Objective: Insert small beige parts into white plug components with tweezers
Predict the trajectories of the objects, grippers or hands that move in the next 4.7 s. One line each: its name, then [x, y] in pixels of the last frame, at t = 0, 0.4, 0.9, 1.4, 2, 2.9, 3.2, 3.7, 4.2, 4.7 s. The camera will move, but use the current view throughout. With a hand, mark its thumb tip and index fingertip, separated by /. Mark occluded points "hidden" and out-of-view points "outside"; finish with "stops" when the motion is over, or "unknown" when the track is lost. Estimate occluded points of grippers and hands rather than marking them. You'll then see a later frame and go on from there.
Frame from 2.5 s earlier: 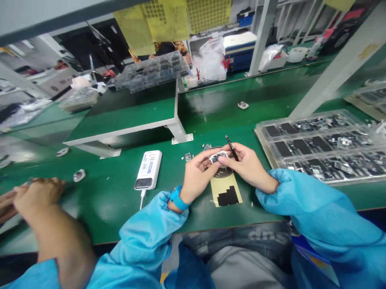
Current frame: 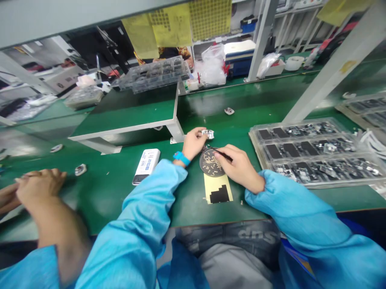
black tweezers: [222, 154] [225, 150] [224, 150] [228, 164] [226, 168] [234, 159] [235, 158] [238, 158] [236, 159] [238, 154]
white plug housing: [207, 134] [204, 133] [197, 132] [189, 131] stops
white plug housing: [229, 111] [229, 111] [213, 118] [204, 159] [209, 165] [211, 166] [211, 166] [211, 166] [211, 165] [207, 161]
left hand: [206, 135]/[205, 129] [233, 116]/[225, 105] [219, 120]/[215, 121] [211, 153]/[208, 152] [216, 163]/[216, 159] [215, 163]/[217, 159] [216, 163]/[217, 159] [216, 163]/[217, 158] [216, 162]/[217, 158] [212, 156]/[216, 152]
right hand: [217, 154]/[213, 153] [222, 150]/[220, 159] [215, 156]/[214, 156] [219, 175]/[220, 174] [221, 178]/[221, 178] [223, 170]/[223, 168] [224, 163]/[223, 160] [223, 164]/[222, 161] [223, 163]/[221, 160] [224, 160]/[224, 157]

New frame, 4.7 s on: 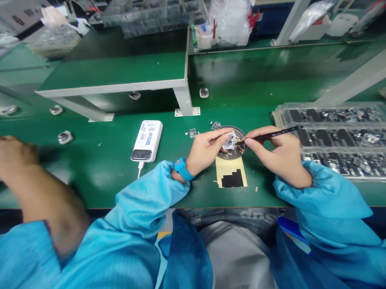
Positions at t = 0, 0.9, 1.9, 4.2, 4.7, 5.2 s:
black tweezers: [268, 135] [262, 137] [359, 157] [241, 139] [246, 134] [246, 127]
white plug housing: [229, 140] [224, 140] [225, 142] hidden hidden [225, 149]
left hand: [232, 135]/[235, 131] [226, 131]/[230, 127] [237, 139]/[229, 136] unknown
right hand: [247, 141]/[247, 138] [246, 141]/[246, 139] [338, 166]/[345, 162] [236, 141]/[234, 139] [243, 137]/[238, 133] [245, 130]/[237, 126]

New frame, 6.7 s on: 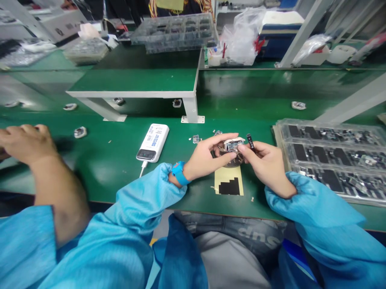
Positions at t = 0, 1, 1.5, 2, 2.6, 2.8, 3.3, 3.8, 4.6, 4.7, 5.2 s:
black tweezers: [252, 144] [260, 142] hidden hidden hidden hidden [252, 145] [256, 144] [247, 146] [248, 148] [243, 147]
white plug housing: [233, 145] [233, 145] [233, 150] [234, 150] [234, 150] [234, 148] [234, 150] [235, 150] [230, 149] [230, 149] [217, 137]
small circuit board: [233, 147] [234, 146] [235, 150] [235, 150] [233, 151] [235, 149] [234, 150] [236, 151] [232, 149] [232, 149] [219, 137]
left hand: [237, 155]/[237, 136] [237, 153]/[237, 135] [238, 158]/[241, 142] [238, 159]/[241, 143] [234, 156]/[240, 141] [236, 156]/[239, 140] [239, 154]/[240, 143] [239, 152]/[238, 147] [230, 152]/[236, 145] [230, 152]/[236, 146] [216, 139]/[219, 131]
right hand: [239, 146]/[240, 154] [242, 148]/[246, 138] [241, 158]/[235, 149] [246, 158]/[239, 151] [245, 156]/[238, 150] [241, 154]/[241, 144] [235, 153]/[237, 150] [237, 152]/[241, 150] [238, 151]/[237, 149] [238, 151]/[236, 149] [239, 150]/[235, 147]

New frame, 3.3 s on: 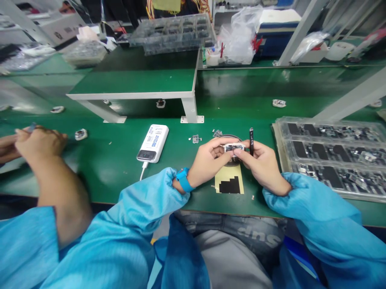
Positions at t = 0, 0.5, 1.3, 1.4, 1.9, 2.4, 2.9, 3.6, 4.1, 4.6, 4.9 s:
black tweezers: [252, 143] [255, 142] [247, 145] [247, 146] [242, 145] [242, 145] [254, 146] [237, 164] [239, 162] [267, 150] [249, 158]
white plug housing: [233, 149] [235, 149] [230, 148] [230, 148] [217, 136] [215, 121] [213, 108] stops
white plug housing: [279, 103] [279, 103] [279, 103] [279, 103] [279, 103] [279, 103] [322, 98] [204, 148] [208, 152] [215, 153] [213, 155]
small circuit board: [233, 149] [235, 149] [231, 147] [232, 147] [218, 136] hidden hidden [209, 112] stops
left hand: [238, 152]/[239, 142] [239, 151]/[237, 146] [230, 151]/[235, 144] [229, 151]/[235, 145] [216, 138]/[218, 131] [246, 107]/[239, 97] [264, 114]/[259, 107] [221, 151]/[222, 145] [224, 151]/[228, 147] [226, 154]/[227, 149] [226, 157]/[231, 151]
right hand: [234, 151]/[237, 148] [236, 151]/[241, 149] [237, 149]/[236, 148] [237, 150]/[235, 148] [238, 148]/[234, 145] [241, 149]/[235, 147] [250, 139]/[242, 152] [230, 170]/[232, 166] [231, 169]/[233, 165] [253, 151]/[260, 149] [237, 167]/[241, 160]

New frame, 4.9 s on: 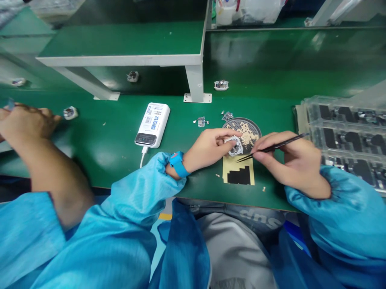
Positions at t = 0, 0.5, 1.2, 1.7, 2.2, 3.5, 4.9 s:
black tweezers: [270, 149] [253, 152] [285, 136] [280, 138] [279, 149] [287, 141] [300, 142]
left hand: [238, 145]/[243, 138] [237, 145]/[243, 139] [237, 147]/[243, 141] [236, 146]/[243, 141] [232, 147]/[241, 136] [243, 152]/[251, 137] [242, 141]/[246, 129]
right hand: [253, 157]/[260, 150] [241, 162]/[244, 155] [263, 143]/[272, 136] [259, 145]/[266, 138] [254, 151]/[258, 147] [261, 147]/[271, 141] [274, 144]/[283, 136]

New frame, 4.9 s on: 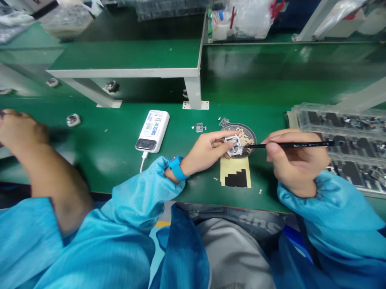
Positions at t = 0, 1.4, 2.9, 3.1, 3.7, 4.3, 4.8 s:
black tweezers: [288, 145] outside [256, 135] [257, 132] [251, 136] [253, 133] [254, 138]
white plug housing: [233, 145] [228, 146] [231, 137] [231, 139] [231, 137] [231, 139] [231, 135]
left hand: [237, 145]/[241, 133] [239, 145]/[235, 141] [233, 143]/[236, 129] [233, 147]/[235, 128] [236, 144]/[236, 128] [235, 142]/[233, 134] [232, 140]/[235, 130]
right hand: [266, 147]/[273, 140] outside [236, 142]/[245, 140] [237, 143]/[247, 140] [233, 141]/[236, 133] [233, 139]/[235, 139] [242, 141]/[240, 129]

